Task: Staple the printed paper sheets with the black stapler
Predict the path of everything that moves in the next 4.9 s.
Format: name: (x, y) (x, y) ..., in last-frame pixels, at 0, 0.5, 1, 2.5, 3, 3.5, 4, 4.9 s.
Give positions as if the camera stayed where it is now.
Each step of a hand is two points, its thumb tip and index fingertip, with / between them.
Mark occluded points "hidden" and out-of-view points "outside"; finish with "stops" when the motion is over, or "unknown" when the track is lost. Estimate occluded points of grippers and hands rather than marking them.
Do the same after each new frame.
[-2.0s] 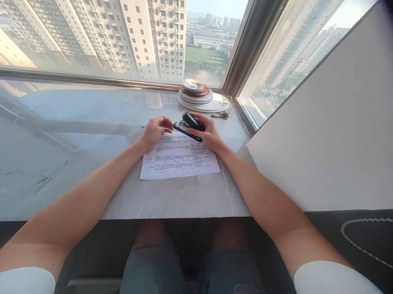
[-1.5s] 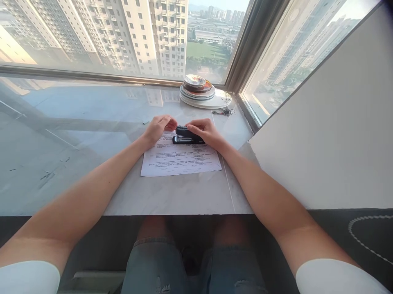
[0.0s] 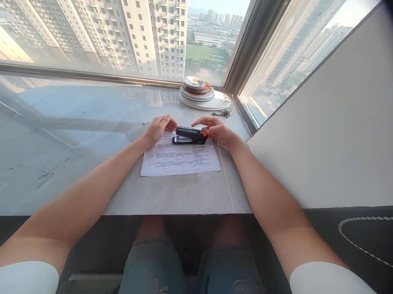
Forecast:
black stapler: (190, 136) (190, 136) (190, 135) (190, 120) (192, 130) (181, 148) stops
strip of staples: hidden hidden hidden hidden (169, 121) (174, 125) (181, 129) (183, 130)
left hand: (173, 112)/(177, 125) (173, 111)/(176, 126) (172, 111)/(176, 126) (166, 110)/(177, 119) (171, 118)/(176, 117) (180, 122)/(181, 123) (185, 131)/(187, 126) (184, 132)/(187, 130)
right hand: (208, 133)/(196, 126) (207, 135)/(196, 133) (204, 136)/(199, 132) (197, 122)/(184, 119) (192, 139)/(189, 129) (187, 146)/(179, 144) (185, 129)/(182, 124) (183, 132)/(184, 129)

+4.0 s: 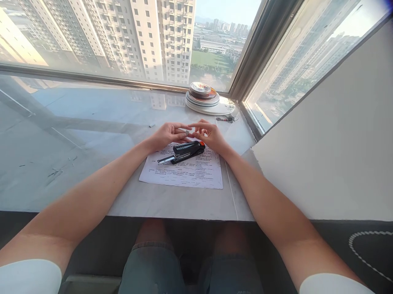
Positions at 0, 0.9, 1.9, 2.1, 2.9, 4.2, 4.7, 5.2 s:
right hand: (190, 133)/(188, 128) (189, 136)/(189, 133) stops

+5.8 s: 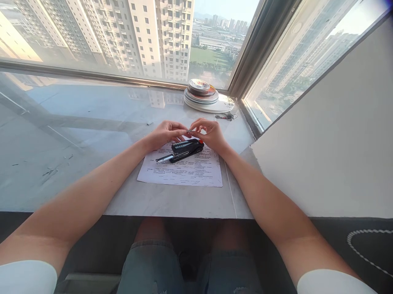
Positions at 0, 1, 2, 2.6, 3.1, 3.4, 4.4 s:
black stapler: (185, 149) (185, 149) (185, 149) (184, 150) (191, 132) stops
left hand: (189, 132)/(190, 134) (190, 133)/(189, 135) (165, 107)/(166, 116) (152, 127)/(151, 124) (167, 121)/(167, 123) (175, 131)/(177, 131) (178, 130)/(179, 129)
right hand: (187, 133)/(190, 132) (187, 133)/(190, 133) (227, 128)/(225, 127) (185, 149)/(177, 139) (186, 135)/(189, 131) (185, 137)/(188, 134) (185, 137)/(188, 134)

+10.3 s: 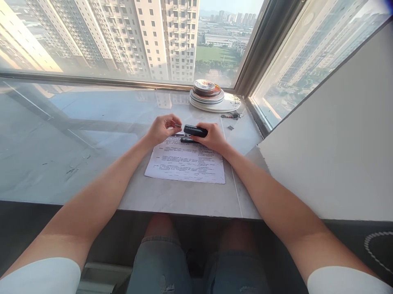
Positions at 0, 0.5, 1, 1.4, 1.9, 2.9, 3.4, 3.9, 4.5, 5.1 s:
black stapler: (195, 133) (195, 133) (194, 133) (194, 133) (194, 133) (194, 134) (190, 136) (190, 147) (232, 145) (229, 139)
printed paper sheets: (186, 158) (186, 158) (186, 158) (186, 158) (186, 158) (186, 158) (186, 158) (184, 163) (223, 157) (226, 151)
left hand: (185, 130)/(180, 127) (184, 129)/(182, 124) (185, 133)/(183, 132) (186, 137)/(182, 134) (184, 139)/(182, 135) (176, 139)/(173, 136) (187, 139)/(184, 129) (157, 104)/(162, 119) (160, 112)/(164, 122) (156, 109)/(161, 120)
right hand: (190, 137)/(195, 134) (190, 137)/(195, 134) (190, 137)/(195, 134) (189, 137)/(195, 135) (190, 138)/(195, 135) (191, 137)/(195, 134) (186, 141)/(189, 136) (187, 154)/(187, 147) (239, 153)/(237, 137) (232, 134)/(224, 126)

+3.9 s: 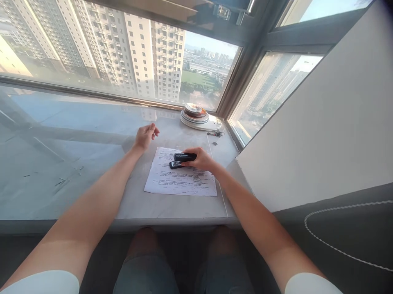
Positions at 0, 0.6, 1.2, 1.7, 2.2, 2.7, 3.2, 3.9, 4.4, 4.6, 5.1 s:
black stapler: (184, 159) (217, 158) (214, 152) (171, 151) (153, 149) (183, 159) (179, 160) (199, 135) (176, 158) (178, 157) (194, 147)
printed paper sheets: (181, 171) (210, 167) (213, 163) (168, 164) (154, 162) (184, 172) (182, 169) (174, 167) (170, 170) (170, 170) (172, 177)
left hand: (156, 122)/(159, 134) (157, 128)/(159, 137) (154, 126)/(157, 135) (112, 114)/(113, 130) (108, 114)/(108, 130) (163, 135)/(148, 140) (175, 151)/(173, 151) (171, 146)/(174, 149) (171, 147)/(171, 152) (172, 148)/(170, 151) (178, 155)/(174, 158)
right hand: (181, 165)/(181, 159) (222, 164)/(220, 151) (217, 149)/(210, 142) (173, 144)/(164, 139) (157, 142)/(148, 134) (190, 152)/(183, 148) (186, 157)/(171, 153) (198, 134)/(194, 134) (174, 158)/(171, 159) (172, 159)/(175, 154) (189, 146)/(192, 145)

